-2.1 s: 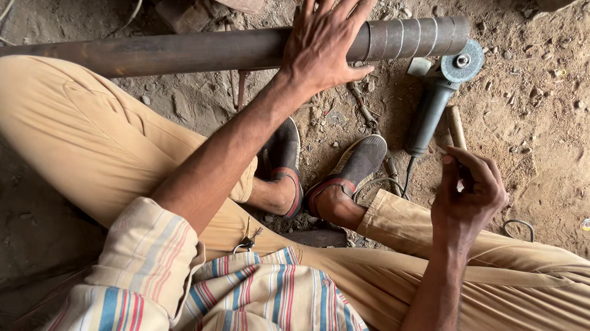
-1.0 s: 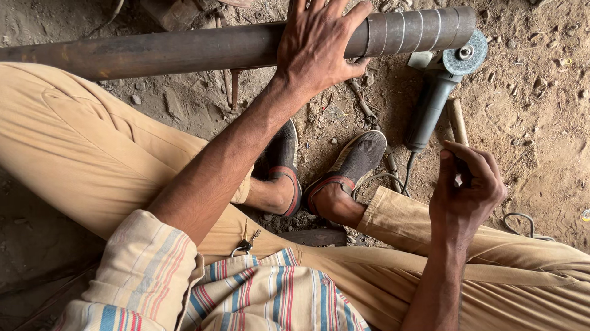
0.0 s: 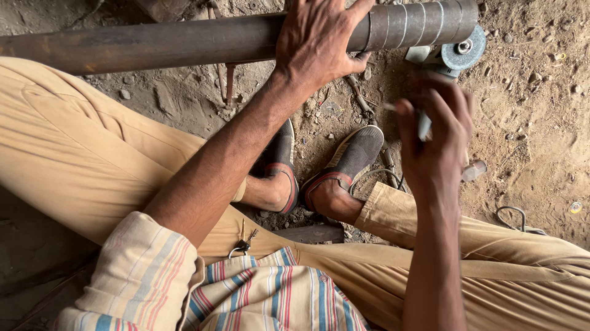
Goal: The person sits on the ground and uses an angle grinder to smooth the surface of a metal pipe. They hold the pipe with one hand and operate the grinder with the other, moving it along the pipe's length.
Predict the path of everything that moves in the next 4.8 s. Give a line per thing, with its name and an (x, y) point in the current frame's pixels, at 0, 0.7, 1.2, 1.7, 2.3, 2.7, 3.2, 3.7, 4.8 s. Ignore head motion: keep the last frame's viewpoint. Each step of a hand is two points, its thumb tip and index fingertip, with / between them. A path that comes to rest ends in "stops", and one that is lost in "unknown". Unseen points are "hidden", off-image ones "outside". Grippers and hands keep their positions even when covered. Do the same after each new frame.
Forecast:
long dark metal pipe: (237, 40) (244, 47) (248, 51) (256, 55) (260, 56) (258, 55) (255, 54) (257, 54) (221, 40)
small white chalk piece: (389, 107) hidden hidden hidden hidden hidden hidden hidden (426, 144)
metal guide ring: (361, 30) (382, 35) (394, 37) (404, 39) (406, 39) (406, 39) (403, 38) (405, 40) (373, 27)
left hand: (365, 58)/outside (381, 62)/outside (386, 61)/(376, 5) (390, 65)/(378, 13) (391, 63)/(377, 19) (395, 61)/(381, 14) (392, 59)/(381, 8) (392, 54)/(383, 2) (339, 49)/(343, 2)
right hand: (404, 101)/(406, 103) (383, 63)/(390, 73) (408, 21)/(399, 13) (398, 7)/(401, 5) (391, 9)/(399, 10) (392, 28)/(401, 31) (404, 33)/(402, 36) (404, 28)/(401, 28) (428, 152)/(432, 146)

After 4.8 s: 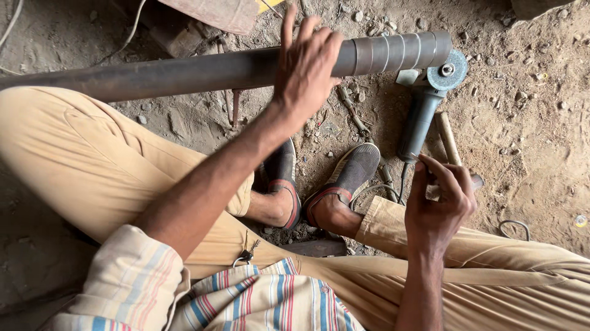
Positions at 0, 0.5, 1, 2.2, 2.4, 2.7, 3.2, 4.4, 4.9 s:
long dark metal pipe: (229, 71) (230, 70) (244, 81) (251, 75) (250, 76) (251, 79) stops
small white chalk piece: (418, 158) (402, 140) (396, 52) (401, 98) (384, 76) (390, 60) (376, 60) hidden hidden
metal guide ring: (363, 56) (363, 56) (378, 65) (362, 63) (364, 63) (374, 65) (376, 65) (386, 66) (390, 64)
left hand: (335, 75)/(335, 36) (360, 82)/(353, 24) (365, 87)/(361, 42) (356, 84)/(350, 37) (360, 84)/(354, 39) (370, 86)/(362, 41) (372, 81)/(365, 45) (380, 84)/(365, 46) (383, 86)/(366, 41)
right hand: (420, 165)/(423, 160) (407, 146)/(410, 140) (406, 57)/(402, 53) (403, 101)/(405, 91) (394, 77)/(393, 71) (402, 63)/(398, 56) (389, 63)/(384, 59) (379, 52)/(376, 52) (386, 42)/(379, 46)

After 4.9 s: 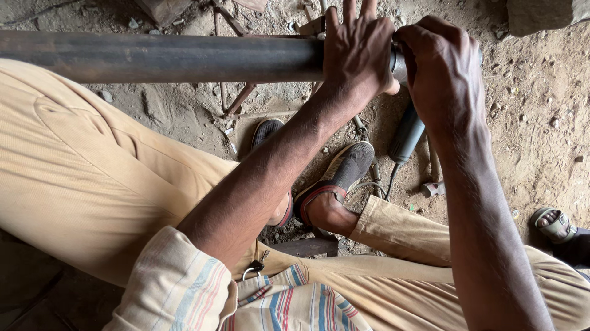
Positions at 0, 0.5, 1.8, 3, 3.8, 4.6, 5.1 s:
long dark metal pipe: (243, 59) (245, 58) (219, 42) (242, 62) (244, 60) (235, 57) (216, 43)
small white chalk piece: hidden hidden (423, 163) hidden hidden hidden (399, 161)
metal guide ring: (398, 62) (395, 53) (371, 47) (396, 66) (399, 56) (395, 61) (376, 48)
left hand: (387, 84)/(378, 31) (380, 82)/(376, 34) (358, 77)/outside (379, 76)/(383, 27) (384, 86)/(383, 26) (386, 86)/(381, 2) (341, 66)/(344, 18)
right hand: (408, 41)/(400, 44) (408, 68)/(402, 68) (430, 167)/(434, 162) (403, 40)/(401, 41) (400, 71)/(397, 77) (437, 110)/(439, 104) (406, 166)/(407, 160)

